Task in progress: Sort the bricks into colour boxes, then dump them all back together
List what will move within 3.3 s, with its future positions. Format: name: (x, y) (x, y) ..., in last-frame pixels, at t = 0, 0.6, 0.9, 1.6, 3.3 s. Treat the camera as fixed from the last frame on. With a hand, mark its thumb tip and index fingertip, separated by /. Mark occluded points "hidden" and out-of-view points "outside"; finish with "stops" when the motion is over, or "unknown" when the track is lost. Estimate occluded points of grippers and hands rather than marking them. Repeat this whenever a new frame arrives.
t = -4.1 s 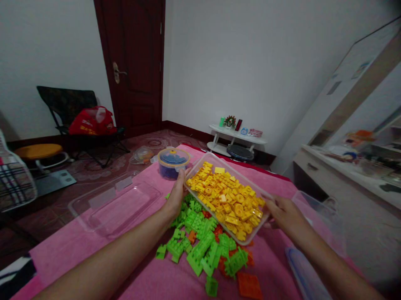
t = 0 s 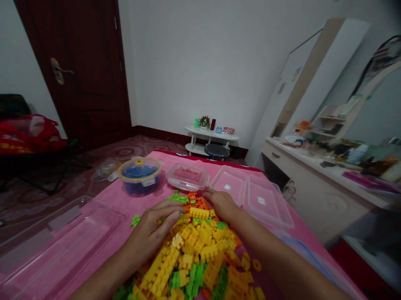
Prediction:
small clear rectangular box: (188, 180) (188, 180) (189, 183) (183, 180) (195, 184)
clear lid with red seal: (188, 174) (188, 174) (189, 176) hidden outside
left hand: (178, 215)/(188, 211) (180, 208)/(186, 206) (181, 186)/(178, 176) (176, 185)/(175, 181) (186, 185)/(187, 173)
right hand: (210, 201)/(203, 199) (236, 201)/(235, 201) (204, 189)/(200, 178) (201, 172)/(195, 165) (341, 271)/(332, 265)

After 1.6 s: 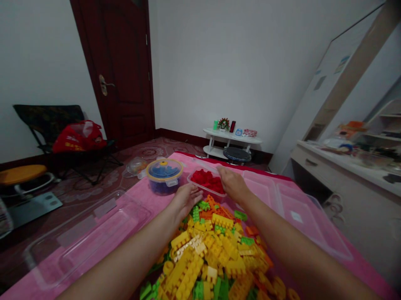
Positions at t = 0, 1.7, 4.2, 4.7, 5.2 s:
small clear rectangular box: (207, 183) (219, 189) (273, 216) (217, 164) hidden
left hand: (199, 188)/(197, 184) (208, 189)/(210, 177) unknown
right hand: (225, 177)/(218, 169) outside (285, 216)/(294, 200) (231, 177)/(230, 176) unknown

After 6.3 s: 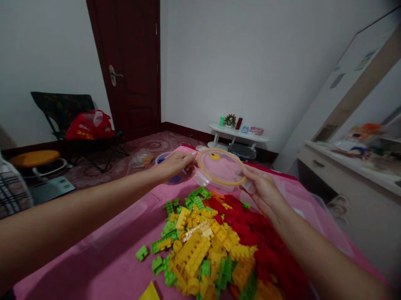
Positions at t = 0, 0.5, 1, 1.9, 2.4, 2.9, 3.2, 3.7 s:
round clear plastic bowl: (170, 168) (175, 166) (177, 164) (219, 193) (264, 225) (283, 212) (287, 214) (292, 216)
round lid with yellow seal: (221, 167) hidden hidden hidden (286, 197) hidden hidden hidden

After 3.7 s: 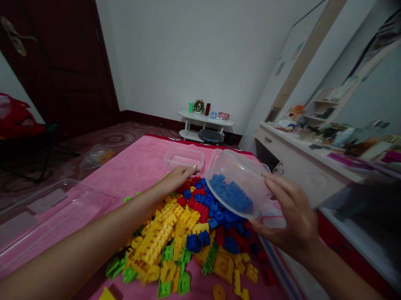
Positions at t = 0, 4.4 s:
round clear plastic bowl: (238, 184) (149, 155)
large clear box with latches: (50, 221) outside
left hand: (199, 166)/(202, 173) outside
right hand: (253, 211)/(268, 182) (82, 216)/(99, 192)

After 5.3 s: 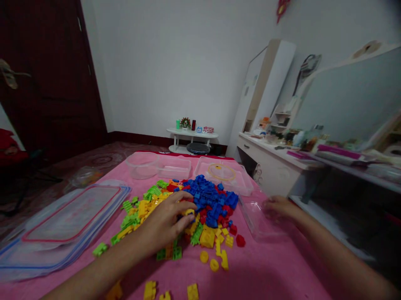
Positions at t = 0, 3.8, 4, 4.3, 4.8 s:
pile of colourful toy bricks: (185, 210) (188, 218) (186, 219) (182, 220) (178, 217)
left hand: (191, 214)/(198, 210) outside/(110, 258) (124, 278)/(130, 226) (146, 238)/(143, 205) (127, 219)/(132, 197)

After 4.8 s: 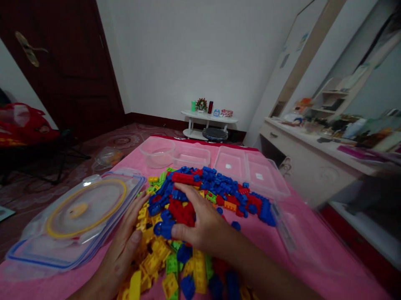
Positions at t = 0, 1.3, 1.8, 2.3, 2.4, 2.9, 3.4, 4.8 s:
pile of colourful toy bricks: (197, 223) (193, 232) (191, 230) (206, 217) (205, 212) (194, 227) stops
right hand: (176, 231)/(177, 187) outside/(238, 237) (218, 278)/(231, 221) (216, 233)/(216, 204) (217, 223)/(214, 196) (209, 177)/(208, 173) (196, 175)/(196, 175) (222, 224)/(215, 213)

